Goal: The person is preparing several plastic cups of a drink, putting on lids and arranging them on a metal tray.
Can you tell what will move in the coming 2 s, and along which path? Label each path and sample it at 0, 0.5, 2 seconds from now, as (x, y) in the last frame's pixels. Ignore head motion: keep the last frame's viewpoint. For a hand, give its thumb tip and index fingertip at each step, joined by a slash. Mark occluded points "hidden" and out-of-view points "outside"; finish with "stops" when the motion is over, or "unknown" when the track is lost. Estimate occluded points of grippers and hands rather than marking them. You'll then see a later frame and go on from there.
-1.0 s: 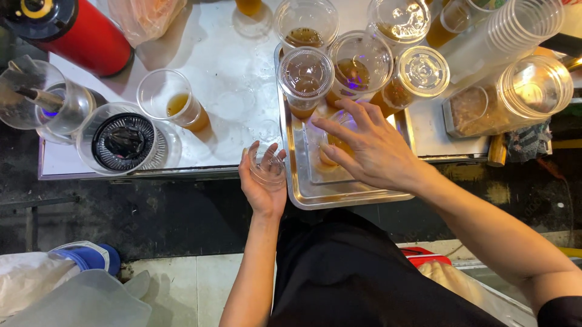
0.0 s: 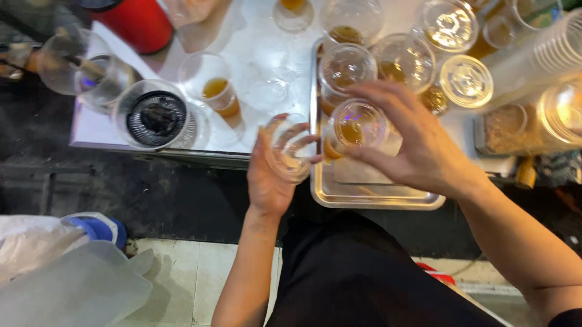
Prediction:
clear plastic cup of amber drink: (212, 88) (212, 88) (387, 52)
small stack of clear plastic lids: (288, 149) (245, 168) (285, 165)
single clear plastic lid: hidden (244, 135) (425, 17)
left hand: (255, 135)/(283, 115) (211, 151)/(241, 131) (262, 143)/(288, 133)
right hand: (347, 161)/(349, 89) (252, 171)/(206, 103) (401, 98)/outside

